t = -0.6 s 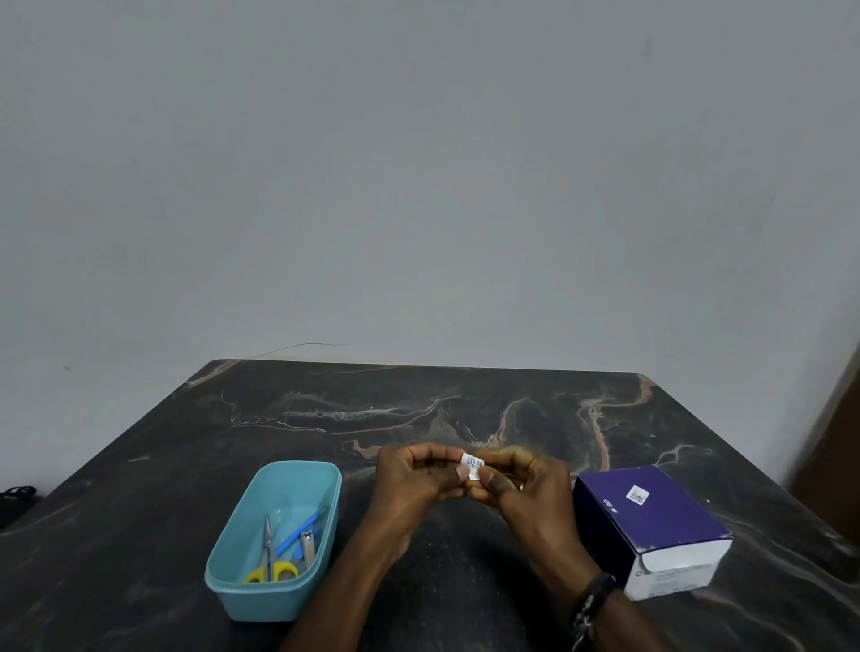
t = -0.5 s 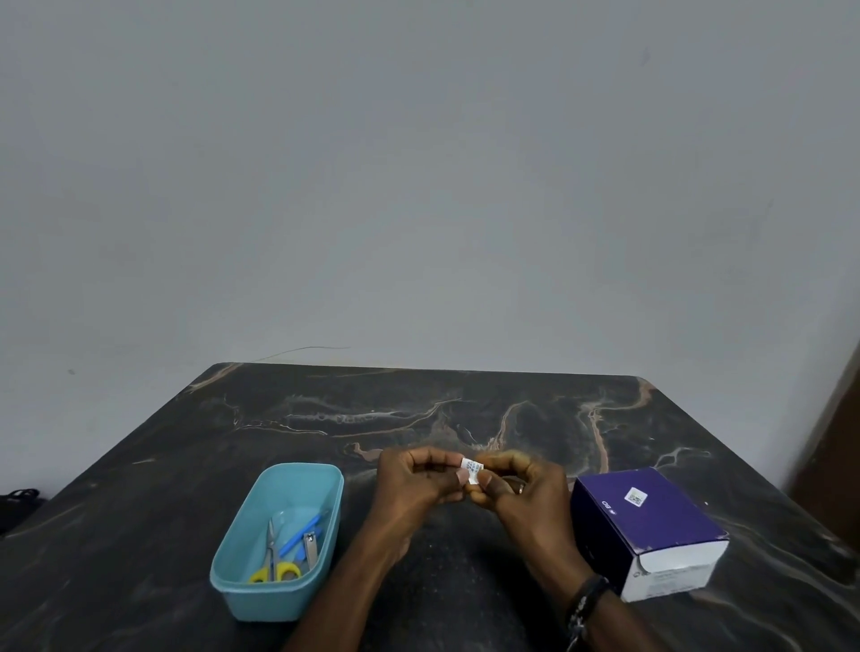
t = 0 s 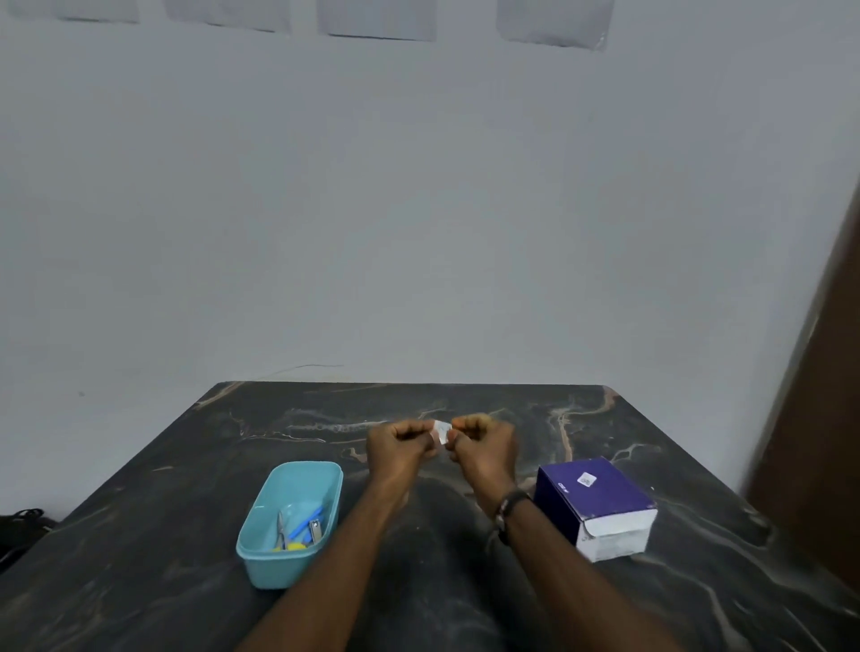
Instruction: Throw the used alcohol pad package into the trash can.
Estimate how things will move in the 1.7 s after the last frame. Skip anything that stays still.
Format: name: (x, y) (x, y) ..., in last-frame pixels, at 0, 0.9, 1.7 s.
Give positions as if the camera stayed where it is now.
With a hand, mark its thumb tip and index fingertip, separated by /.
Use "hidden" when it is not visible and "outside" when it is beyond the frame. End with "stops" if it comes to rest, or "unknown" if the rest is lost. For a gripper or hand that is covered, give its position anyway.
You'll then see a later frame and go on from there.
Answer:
small white alcohol pad package: (442, 432) (735, 500) outside
left hand: (438, 440)/(435, 428) (715, 506)/(714, 490) outside
right hand: (446, 434)/(451, 427) (755, 511)/(754, 500) outside

